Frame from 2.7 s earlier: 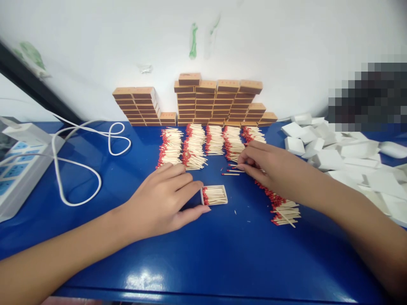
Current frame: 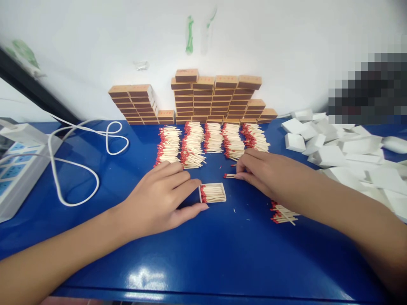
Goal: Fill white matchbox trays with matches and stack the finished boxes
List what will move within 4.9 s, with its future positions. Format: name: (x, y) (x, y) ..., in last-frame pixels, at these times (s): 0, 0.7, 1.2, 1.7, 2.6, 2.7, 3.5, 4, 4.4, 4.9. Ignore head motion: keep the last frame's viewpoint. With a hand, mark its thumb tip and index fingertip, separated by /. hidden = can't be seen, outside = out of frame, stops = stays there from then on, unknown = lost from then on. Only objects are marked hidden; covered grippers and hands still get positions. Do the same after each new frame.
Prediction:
small bunch of red-tipped matches: (233, 175) (232, 178) (231, 177) (231, 176) (213, 190) (213, 191) hidden hidden hidden hidden
right hand: (237, 172)/(242, 176) (233, 174)/(240, 179) (232, 175)/(238, 177) (233, 174)/(238, 177) (218, 190)/(222, 196) (217, 191)/(221, 197) (223, 190)/(226, 195) (226, 192)/(229, 195) (244, 161)/(245, 162) (238, 159)/(244, 162)

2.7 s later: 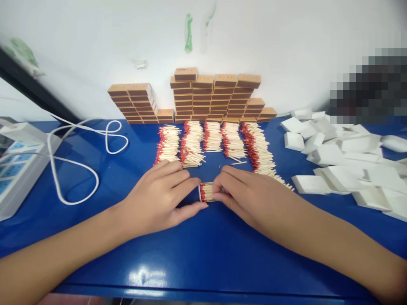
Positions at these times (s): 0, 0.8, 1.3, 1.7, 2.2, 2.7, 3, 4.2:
right hand: (216, 190)/(220, 195) (221, 189)/(225, 194) (225, 190)/(227, 193) (242, 160)/(244, 161) (237, 158)/(243, 161) (241, 159)/(246, 165) (241, 162)/(248, 168) (234, 164)/(237, 168)

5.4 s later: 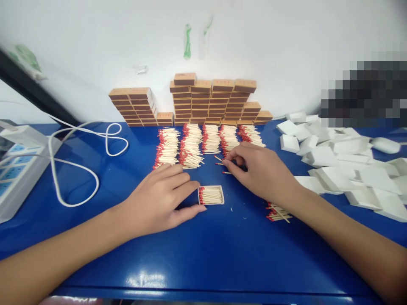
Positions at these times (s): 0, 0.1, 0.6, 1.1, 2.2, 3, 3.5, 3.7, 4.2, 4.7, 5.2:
small bunch of red-tipped matches: (224, 163) (224, 163) (227, 163) (230, 166) (229, 167) (230, 174) (228, 176) (229, 174) (211, 192) hidden hidden
right hand: (227, 161)/(230, 166) (229, 162)/(231, 167) (232, 163)/(235, 168) (241, 167)/(248, 173) (232, 165)/(239, 170) (231, 174)/(242, 176) (234, 173)/(239, 178) (235, 172)/(238, 177) (220, 188)/(224, 196) (218, 191)/(218, 194) (220, 178)/(224, 179)

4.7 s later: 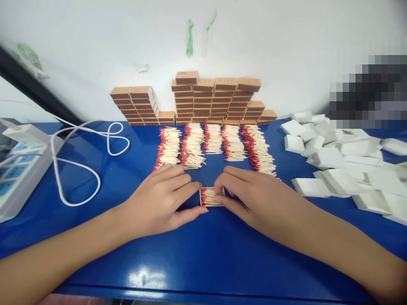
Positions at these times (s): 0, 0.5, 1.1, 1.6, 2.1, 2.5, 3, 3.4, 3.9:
white matchbox tray full of matches: (212, 197) (212, 197) (211, 195) (196, 167) (194, 157) (201, 164) stops
orange matchbox sleeve: hidden hidden hidden (286, 98) (224, 158) (224, 158) (223, 161) stops
left hand: (207, 208)/(201, 192) (204, 208)/(200, 190) (203, 204)/(199, 188) (194, 178)/(186, 167) (191, 172)/(182, 158) (194, 179)/(189, 161) (196, 183)/(191, 163) stops
right hand: (220, 193)/(220, 196) (222, 180)/(226, 181) (282, 107)/(287, 121) (291, 95)/(294, 106) (231, 153)/(238, 170) (231, 153)/(236, 170) (232, 154)/(235, 172) (238, 155)/(230, 150) (235, 158)/(232, 157)

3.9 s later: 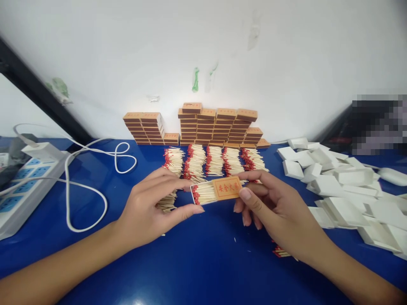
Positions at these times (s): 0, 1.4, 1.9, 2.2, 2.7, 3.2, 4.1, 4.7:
orange matchbox sleeve: (227, 188) (187, 163) (170, 133) stops
left hand: (200, 209)/(196, 187) (180, 174)/(181, 160) (163, 138)/(162, 133) (166, 136)/(164, 134) (173, 174)/(172, 167) (185, 202)/(186, 195) (203, 235)/(204, 212) (206, 234)/(205, 216)
right hand: (237, 186)/(234, 182) (226, 208)/(215, 191) (231, 208)/(224, 213) (234, 205)/(227, 212) (287, 158)/(293, 165) (287, 161)/(292, 167) (238, 184)/(244, 187) (241, 188)/(245, 194)

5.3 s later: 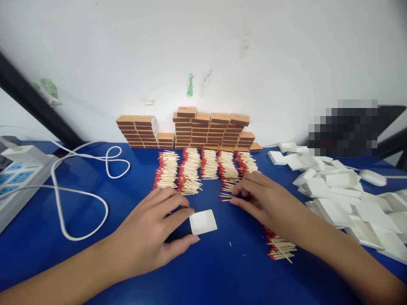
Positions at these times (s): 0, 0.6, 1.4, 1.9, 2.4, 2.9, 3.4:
small bunch of red-tipped matches: (229, 196) (218, 210) (206, 233) stops
small bunch of red-tipped matches: hidden hidden (231, 187) (229, 192) (230, 194) (229, 198) (228, 200)
right hand: (232, 196)/(237, 199) (226, 203)/(230, 210) (238, 188)/(239, 188) (234, 192)/(239, 196) (234, 192)/(239, 198) (232, 196)/(239, 201) (230, 197)/(235, 203)

